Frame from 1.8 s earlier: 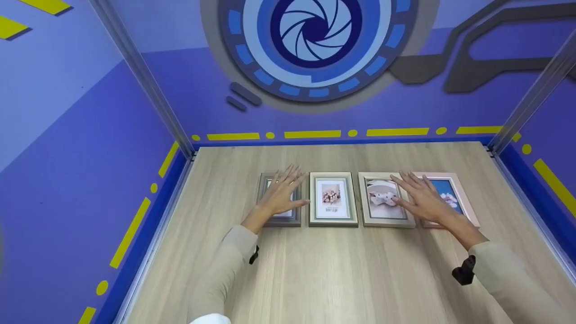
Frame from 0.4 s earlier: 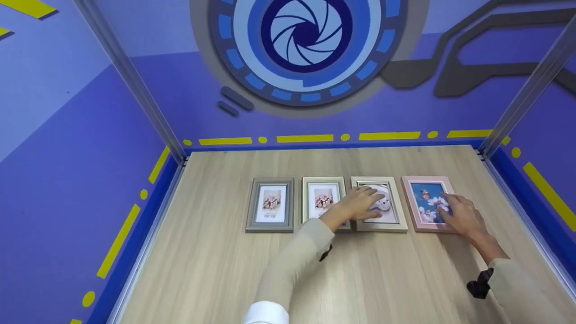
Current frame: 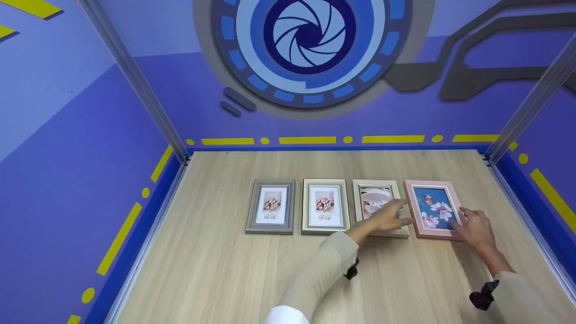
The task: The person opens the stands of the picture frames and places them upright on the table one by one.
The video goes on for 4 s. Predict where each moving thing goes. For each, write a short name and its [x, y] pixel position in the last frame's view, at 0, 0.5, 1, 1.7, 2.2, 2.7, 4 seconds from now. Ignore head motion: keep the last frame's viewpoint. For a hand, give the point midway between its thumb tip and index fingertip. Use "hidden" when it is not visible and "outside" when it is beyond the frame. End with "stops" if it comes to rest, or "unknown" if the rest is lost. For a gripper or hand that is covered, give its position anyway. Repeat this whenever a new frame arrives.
pink picture frame with blue blossom photo: [435, 209] [436, 208] [438, 209] [444, 202] [431, 194] [412, 191] [354, 193]
left hand: [412, 213] [424, 214] [428, 218] [431, 211] [412, 200] [390, 199] [341, 196]
right hand: [459, 219] [464, 217] [465, 219] [469, 215] [458, 203] [442, 199] [379, 201]

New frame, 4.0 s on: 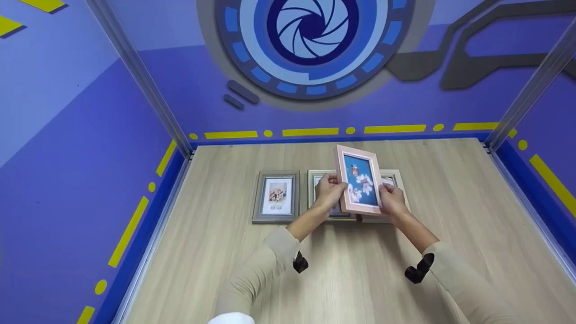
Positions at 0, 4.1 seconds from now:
pink picture frame with blue blossom photo: [361, 180] [376, 181]
right hand: [383, 189] [374, 199]

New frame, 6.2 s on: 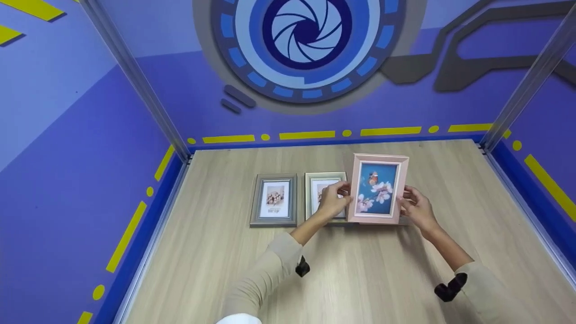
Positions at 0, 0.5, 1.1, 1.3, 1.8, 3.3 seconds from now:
pink picture frame with blue blossom photo: [377, 189] [399, 188] [431, 185] [438, 184] [452, 185] [454, 188]
left hand: [355, 195] [376, 191] [404, 188] [411, 188] [424, 190] [416, 206]
right hand: [402, 195] [426, 196] [457, 196] [465, 196] [477, 199] [476, 217]

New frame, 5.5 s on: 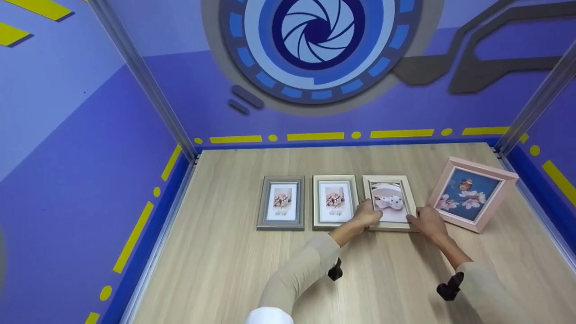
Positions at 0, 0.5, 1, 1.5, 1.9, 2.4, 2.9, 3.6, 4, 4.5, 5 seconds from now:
cream picture frame with white kitten photo: [390, 202] [390, 199] [389, 195] [381, 192] [374, 192] [365, 195] [367, 197] [370, 193] [376, 193] [382, 192] [384, 192]
right hand: [414, 222] [413, 220] [412, 213] [404, 208] [398, 207] [389, 207] [390, 209] [381, 211] stops

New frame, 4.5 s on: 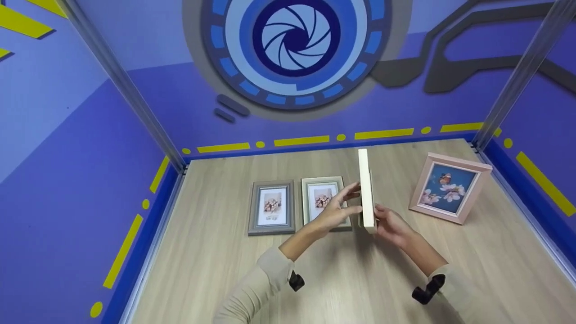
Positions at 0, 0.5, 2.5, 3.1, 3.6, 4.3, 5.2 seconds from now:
cream picture frame with white kitten photo: [366, 190] [368, 190] [374, 192] [366, 197] [369, 196] [374, 192] [384, 179]
left hand: [363, 198] [366, 210] [351, 201] [355, 201] [352, 205] [353, 200] [364, 185]
right hand: [372, 211] [371, 210] [377, 212] [382, 209] [392, 205] [398, 203] [409, 193]

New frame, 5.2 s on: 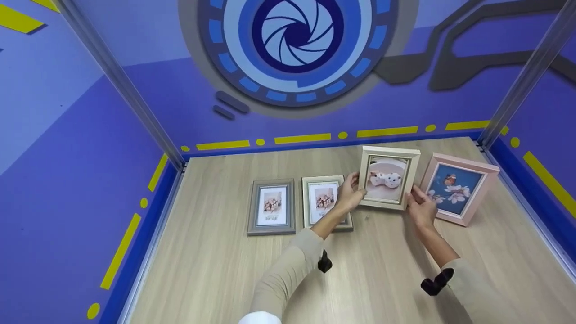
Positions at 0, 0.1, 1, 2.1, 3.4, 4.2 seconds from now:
left hand: [366, 185] [368, 184] [368, 191] [369, 195] [312, 201] [311, 205]
right hand: [412, 194] [412, 192] [413, 195] [413, 200] [360, 215] [350, 216]

